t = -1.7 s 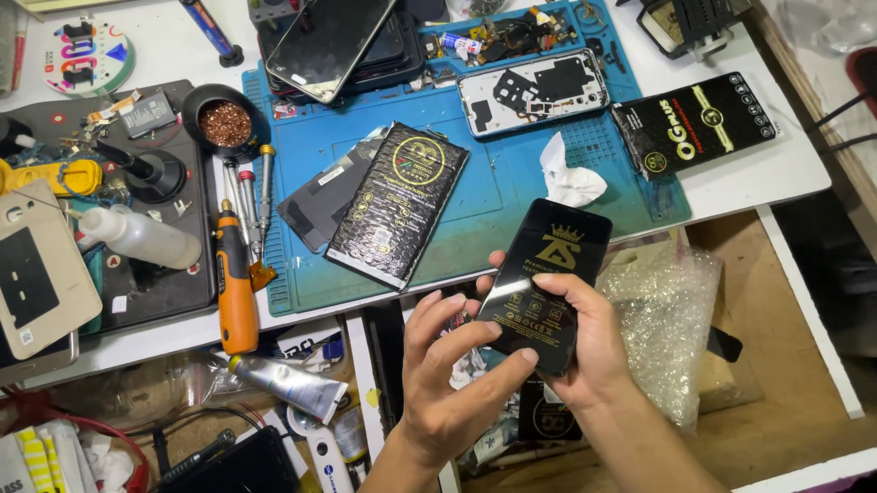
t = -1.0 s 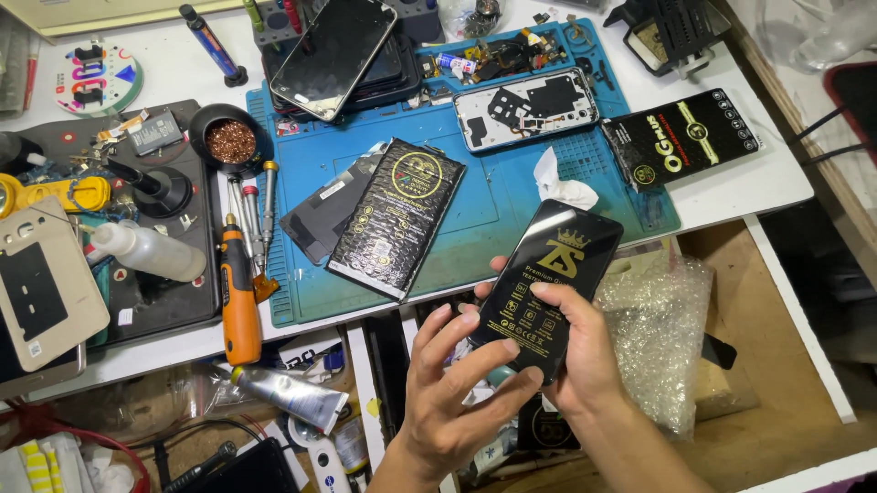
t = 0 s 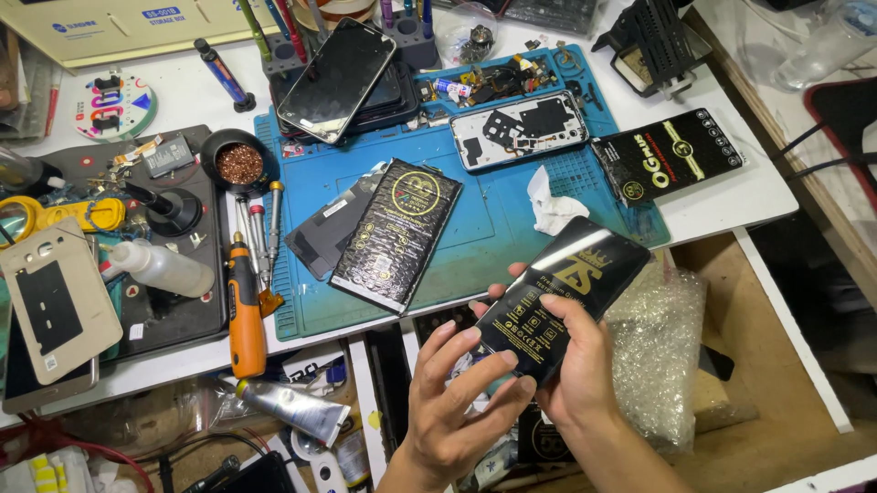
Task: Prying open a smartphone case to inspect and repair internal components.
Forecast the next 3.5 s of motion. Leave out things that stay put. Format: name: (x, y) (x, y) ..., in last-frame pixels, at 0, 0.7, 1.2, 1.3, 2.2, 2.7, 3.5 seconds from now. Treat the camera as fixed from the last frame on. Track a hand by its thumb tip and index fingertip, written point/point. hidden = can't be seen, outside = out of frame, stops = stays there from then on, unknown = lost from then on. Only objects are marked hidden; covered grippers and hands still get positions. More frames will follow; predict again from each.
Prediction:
black smartphone with gold-printed screen film: (563, 300) (566, 294) (563, 306) (552, 307) (468, 317) (518, 337) (553, 297)
left hand: (523, 381)/(528, 389) (478, 390)/(454, 353) (502, 381)/(472, 406) (467, 370)/(457, 348) (486, 393)/(378, 279) (410, 383)/(368, 279) (435, 378)/(385, 279)
right hand: (542, 299)/(513, 276) (563, 295)/(540, 254) (554, 322)/(518, 279) (534, 325)/(506, 283) (469, 349)/(505, 250) (512, 361)/(457, 347) (549, 311)/(504, 278)

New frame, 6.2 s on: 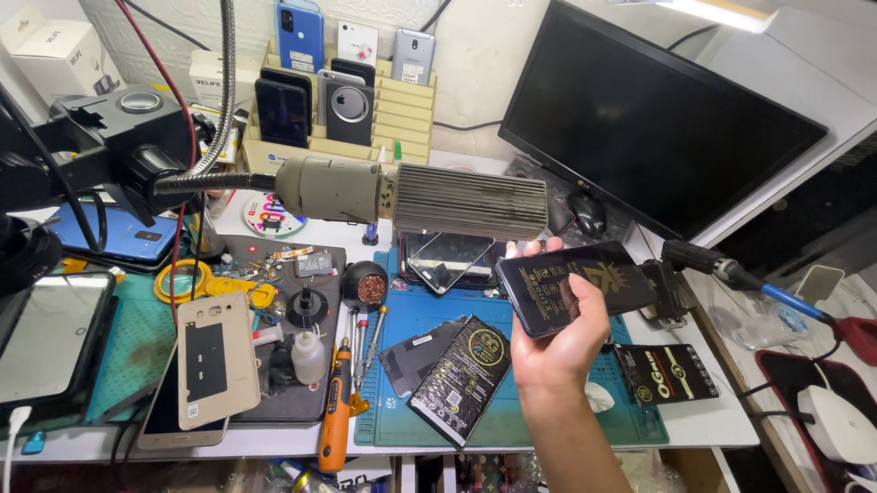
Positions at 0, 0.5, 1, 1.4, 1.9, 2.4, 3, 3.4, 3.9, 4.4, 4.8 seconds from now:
black smartphone with gold-printed screen film: (575, 286) (589, 301) (603, 368) (616, 476) (609, 491) outside outside outside outside outside outside
right hand: (566, 271)/(557, 248) (582, 279)/(575, 263) (577, 370)/(569, 326) (597, 484)/(589, 441) (603, 491)/(578, 452) (617, 491)/(592, 452) outside/(597, 455) outside/(608, 443) outside/(574, 462) outside/(580, 459) outside/(530, 488)

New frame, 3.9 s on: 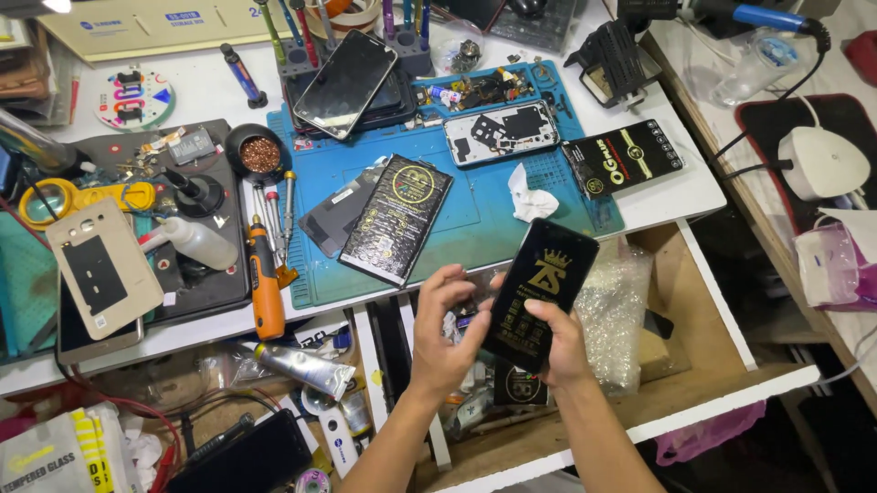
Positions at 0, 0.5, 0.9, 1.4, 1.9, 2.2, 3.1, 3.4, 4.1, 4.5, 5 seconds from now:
black smartphone with gold-printed screen film: (541, 294) (493, 324) (489, 319) (475, 310) (474, 311) (469, 313) (484, 294) (543, 222) (524, 219) (511, 236) (484, 252)
left hand: (487, 313)/(472, 285) (477, 330)/(477, 319) (477, 323)/(471, 326) (464, 310)/(467, 306) (463, 310)/(454, 319) (460, 313)/(462, 309) (421, 278)/(431, 266) (428, 282)/(437, 272) (442, 289)/(450, 279) (446, 291)/(450, 306) (469, 306)/(451, 333)
right hand: (526, 304)/(508, 272) (489, 341)/(520, 268) (485, 334)/(479, 306) (475, 327)/(527, 255) (467, 352)/(475, 279) (458, 360)/(474, 274) (465, 345)/(509, 247) (528, 242)/(581, 186) (510, 227)/(562, 206) (492, 241)/(552, 220) (457, 260)/(526, 227)

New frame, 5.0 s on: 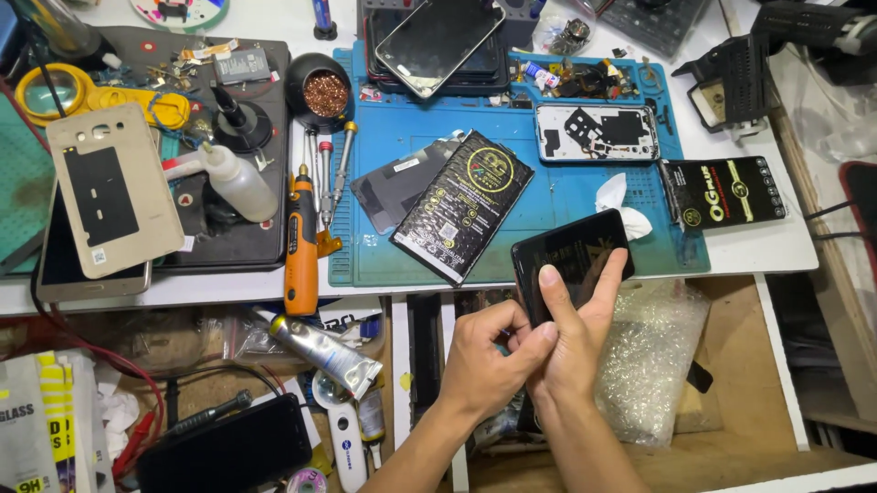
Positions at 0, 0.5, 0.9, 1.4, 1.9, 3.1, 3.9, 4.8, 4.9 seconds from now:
black smartphone with gold-printed screen film: (573, 267) (554, 262) (548, 270) (559, 267) (557, 267) (561, 270) (559, 257) (600, 261) (596, 261)
left hand: (552, 328)/(521, 354) (541, 322)/(512, 353) (543, 336)/(505, 354) (536, 338)/(508, 356) (530, 336)/(506, 355) (505, 344)/(465, 281) (521, 326)/(489, 289) (550, 340)/(568, 319) (547, 338)/(566, 316)
right hand: (548, 271)/(622, 248) (530, 284)/(598, 243) (542, 283)/(587, 256) (562, 282)/(595, 250) (566, 291)/(584, 240) (531, 326)/(626, 230) (541, 298)/(614, 231) (580, 278)/(648, 249) (578, 280)/(641, 248)

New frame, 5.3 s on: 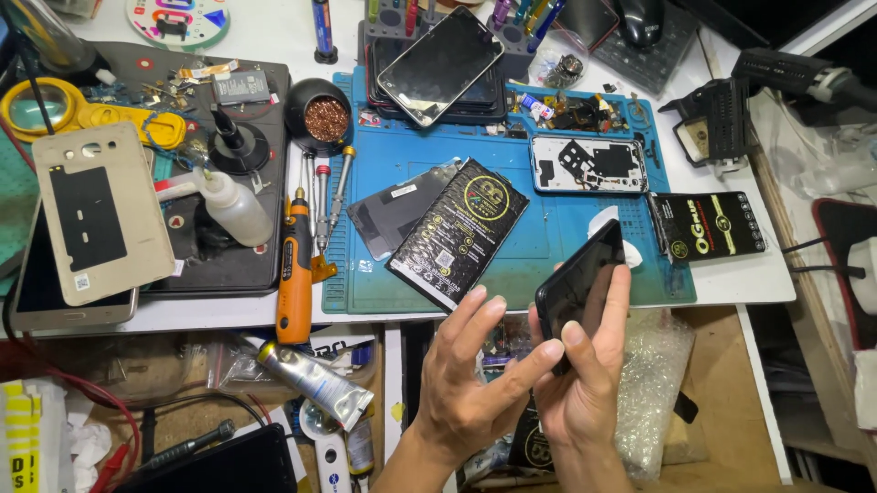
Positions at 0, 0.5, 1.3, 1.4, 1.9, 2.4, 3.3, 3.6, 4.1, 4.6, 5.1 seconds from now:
black smartphone with gold-printed screen film: (580, 292) (580, 296) (580, 287) (584, 290) (598, 294) (605, 296) (589, 293) (588, 293) (589, 293) (602, 294) (605, 297)
left hand: (527, 356)/(552, 347) (497, 360)/(532, 344) (491, 348)/(522, 331) (490, 347)/(524, 333) (496, 348)/(526, 335) (493, 345)/(521, 334) (484, 339)/(514, 327) (484, 339)/(513, 327) (482, 339)/(514, 327) (480, 344)/(514, 327) (481, 342)/(506, 322)
right hand: (567, 326)/(621, 268) (558, 352)/(626, 261) (561, 310)/(626, 272) (564, 306)/(630, 273) (576, 303)/(644, 279) (574, 307)/(657, 275) (586, 312)/(631, 265) (590, 315)/(627, 266) (591, 315)/(624, 265) (589, 321)/(647, 262) (570, 334)/(661, 271)

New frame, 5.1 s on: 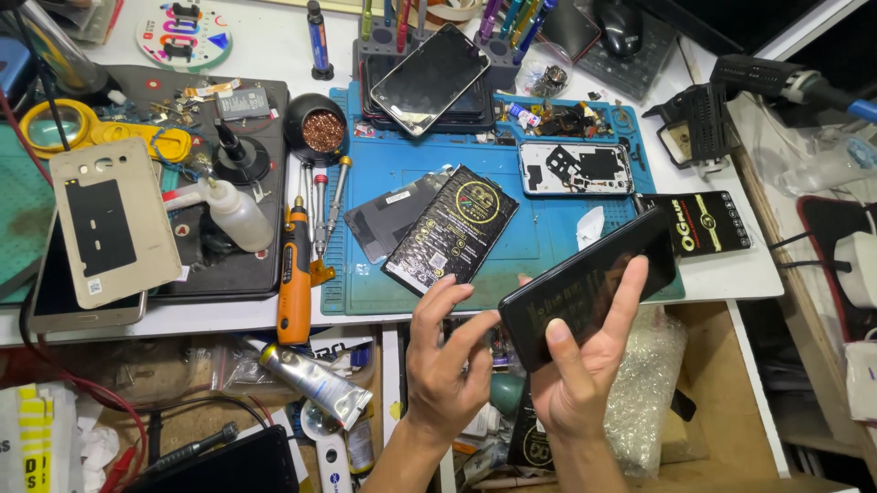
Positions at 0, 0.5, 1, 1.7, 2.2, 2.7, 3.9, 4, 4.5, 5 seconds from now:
black smartphone with gold-printed screen film: (588, 289) (580, 288) (548, 297) (540, 288) (534, 295) (513, 289) (492, 306) stops
left hand: (471, 335)/(493, 315) (518, 348)/(491, 288) (507, 334)/(483, 282) (504, 335)/(481, 279) (511, 338)/(501, 295) (520, 342)/(494, 279) (471, 335)/(514, 311) (473, 336)/(521, 314) (471, 337)/(512, 312) (473, 339)/(518, 317)
right hand: (555, 324)/(640, 263) (515, 326)/(588, 281) (502, 322)/(550, 296) (502, 314)/(544, 285) (493, 320)/(528, 291) (470, 359)/(531, 284) (487, 348)/(506, 274) (488, 352)/(512, 265) (483, 350)/(514, 263) (487, 360)/(501, 270)

